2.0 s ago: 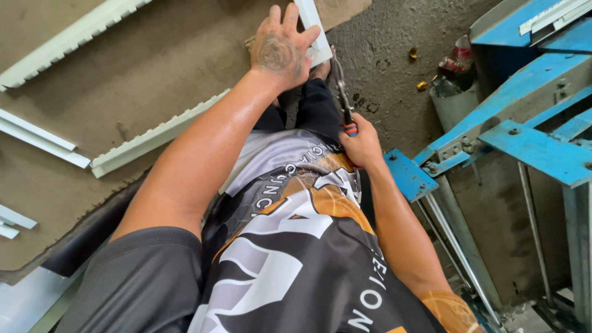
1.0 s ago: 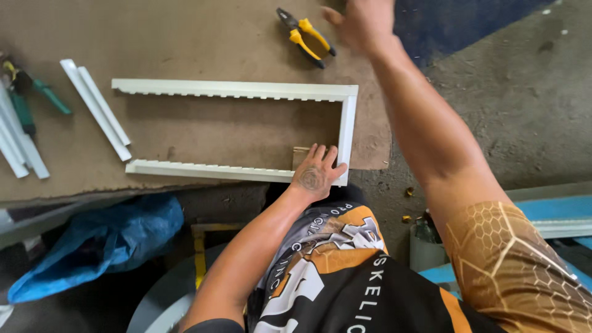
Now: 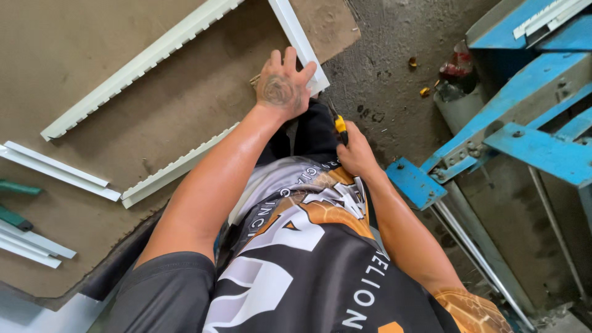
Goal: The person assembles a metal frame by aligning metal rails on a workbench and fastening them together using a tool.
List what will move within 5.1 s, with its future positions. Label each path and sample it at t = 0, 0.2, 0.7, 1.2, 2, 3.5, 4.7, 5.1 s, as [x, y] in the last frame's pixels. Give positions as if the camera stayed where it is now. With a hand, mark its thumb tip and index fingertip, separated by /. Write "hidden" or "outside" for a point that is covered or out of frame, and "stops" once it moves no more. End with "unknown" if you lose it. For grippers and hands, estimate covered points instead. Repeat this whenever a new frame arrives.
white U-shaped notched metal frame: [190, 102] [197, 105] [182, 87] [134, 55] [217, 78] [233, 87] [153, 122] [84, 164]
yellow-handled pliers: [339, 122] [337, 119] [335, 114] [340, 94] [342, 114] [332, 108] [287, 1] [287, 1]
left hand: [306, 92]/[313, 70] [307, 93]/[313, 70] [305, 90]/[313, 66] [301, 83]/[311, 63] [301, 86]/[306, 56] [297, 89]/[302, 58] [204, 35]/outside [195, 58]/[200, 10]
right hand: [342, 145]/[339, 129] [340, 140]/[336, 126] [339, 135]/[335, 123] [348, 109]/[346, 108] [343, 131]/[337, 125] [336, 125]/[333, 115] [284, 89]/[297, 70] [297, 91]/[313, 66]

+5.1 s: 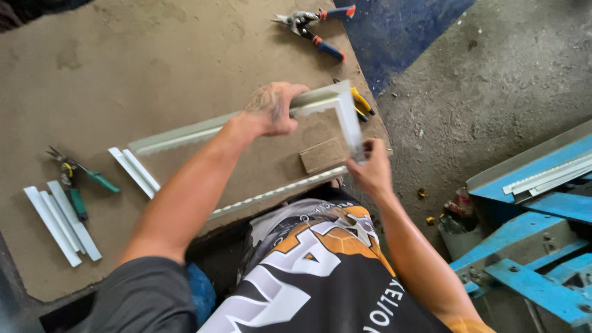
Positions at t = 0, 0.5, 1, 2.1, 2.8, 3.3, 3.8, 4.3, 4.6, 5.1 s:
white U-shaped notched metal frame: [254, 148] [232, 92] [213, 42] [241, 41] [286, 41] [286, 41] [286, 41] [280, 84] [281, 97] [265, 99]
small wooden block: [323, 155] [323, 155] [323, 155] [269, 150] [224, 148] stops
short white metal rail: [135, 172] [135, 172] [135, 172] [135, 172] [146, 115] [274, 114] [302, 140] [329, 163] [311, 168] [297, 162]
right hand: [349, 158]/[365, 143] [357, 140]/[411, 78] [311, 133]/[321, 123] [317, 137]/[332, 118] [305, 151]/[316, 127] [300, 145]/[301, 130] [324, 157]/[321, 148] [341, 166]/[331, 154] [315, 169]/[310, 160] [307, 163]/[301, 158]

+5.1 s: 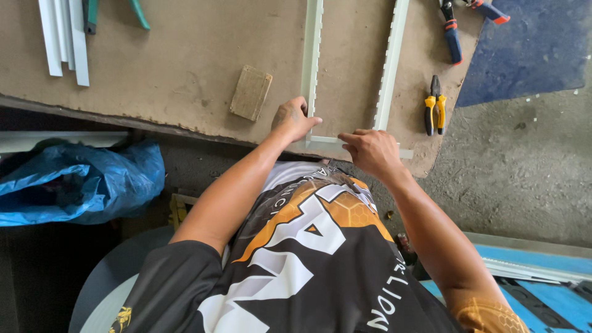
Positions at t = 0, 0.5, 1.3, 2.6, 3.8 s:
white U-shaped notched metal frame: [352, 65] [351, 65] [356, 73] [387, 67] [399, 79]
short white metal rail: [352, 148] [348, 143] [352, 145] [370, 137] [375, 146]
left hand: [320, 122]/[304, 115] [321, 122]/[305, 116] [317, 120]/[303, 114] [322, 138]/[325, 130] [321, 144]/[325, 135]
right hand: [346, 146]/[340, 137] [345, 143]/[338, 134] [340, 143]/[337, 137] [390, 118]/[402, 97] [408, 114]/[422, 95]

